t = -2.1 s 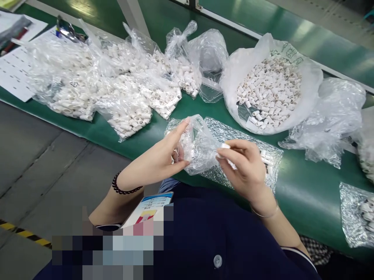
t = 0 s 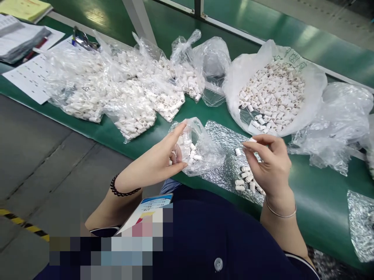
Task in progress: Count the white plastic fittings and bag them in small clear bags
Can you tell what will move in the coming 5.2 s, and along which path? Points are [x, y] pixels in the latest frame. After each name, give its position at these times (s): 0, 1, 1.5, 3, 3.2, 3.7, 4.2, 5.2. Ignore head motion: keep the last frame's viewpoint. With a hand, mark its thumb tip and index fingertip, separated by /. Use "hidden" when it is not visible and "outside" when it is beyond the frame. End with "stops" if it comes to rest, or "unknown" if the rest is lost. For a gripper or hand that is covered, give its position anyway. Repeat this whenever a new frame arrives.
small clear bag of white fittings: [198, 149] [193, 141] [235, 139] [246, 150] [245, 150] [245, 151] [242, 148] [239, 149]
left hand: [188, 162]/[189, 120] [183, 151]/[181, 111] [220, 150]/[232, 107] [230, 161]/[246, 125] [229, 162]/[244, 126] [230, 163]/[246, 128] [225, 159]/[239, 123] [222, 157]/[234, 121]
right hand: [246, 147]/[240, 144] [197, 156]/[197, 132] [261, 154]/[257, 137] [279, 159]/[278, 149] [269, 167]/[261, 157] [279, 164]/[275, 158] [264, 167]/[256, 163] [272, 165]/[268, 166]

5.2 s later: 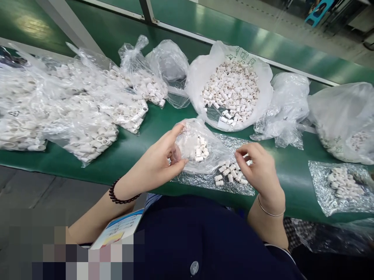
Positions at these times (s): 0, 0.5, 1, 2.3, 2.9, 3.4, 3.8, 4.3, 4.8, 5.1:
few white plastic fittings: hidden hidden hidden hidden [227, 179] [231, 166] hidden hidden hidden hidden
left hand: [186, 158]/[189, 121] [182, 159]/[183, 123] [188, 160]/[191, 123] [187, 160]/[190, 122] [189, 160]/[193, 122] [193, 162]/[199, 124] [191, 161]/[196, 123] [191, 163]/[196, 125] [191, 163]/[196, 126] [193, 163]/[199, 126]

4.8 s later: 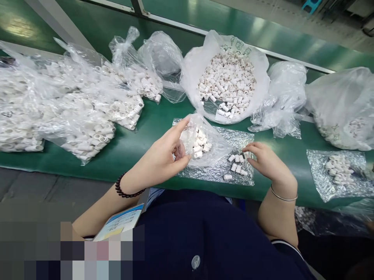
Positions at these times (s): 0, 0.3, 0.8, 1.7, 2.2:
right hand: [249, 156]/[241, 151] [244, 160]/[236, 155] [240, 149]/[233, 144] [236, 157]/[228, 157] [243, 166]/[238, 160]

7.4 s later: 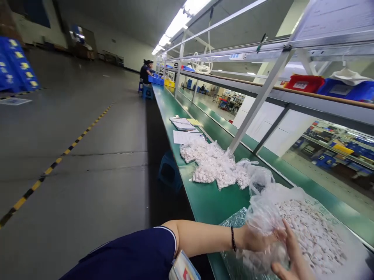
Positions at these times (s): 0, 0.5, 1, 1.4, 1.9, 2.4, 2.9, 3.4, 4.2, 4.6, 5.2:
small clear bag of white fittings: hidden [255, 256] [275, 255] [277, 243] [311, 254] [288, 267] [264, 277] [264, 279] [261, 270] [260, 273] [263, 272]
right hand: [265, 250]/[275, 221] [245, 259]/[246, 248] [284, 253]/[292, 240] [309, 252]/[310, 257] outside [332, 254]/[322, 256] [291, 256]/[286, 258] [286, 253]/[283, 250] [283, 258]/[280, 254] [273, 255]/[271, 253] [283, 256]/[278, 251]

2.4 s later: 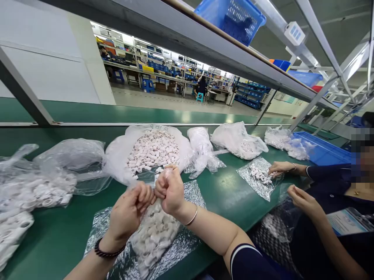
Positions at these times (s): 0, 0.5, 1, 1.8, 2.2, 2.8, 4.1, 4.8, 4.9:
small clear bag of white fittings: [153, 229] [158, 242] [160, 243] [151, 248] [154, 248] [154, 244] stops
left hand: [145, 184]/[139, 207] [169, 211]/[169, 220] [160, 204]/[162, 211] [162, 208]/[167, 208] [164, 219]/[172, 214] [154, 202]/[151, 222] [155, 216]/[148, 213] [151, 211]/[156, 204] [148, 212]/[156, 205]
right hand: [165, 172]/[166, 175] [160, 195]/[161, 198] [154, 204]/[155, 198] [155, 211]/[153, 209] [149, 221]/[149, 218] [155, 207]/[154, 203] [152, 217]/[153, 200] [156, 210]/[161, 199] [155, 211]/[160, 199]

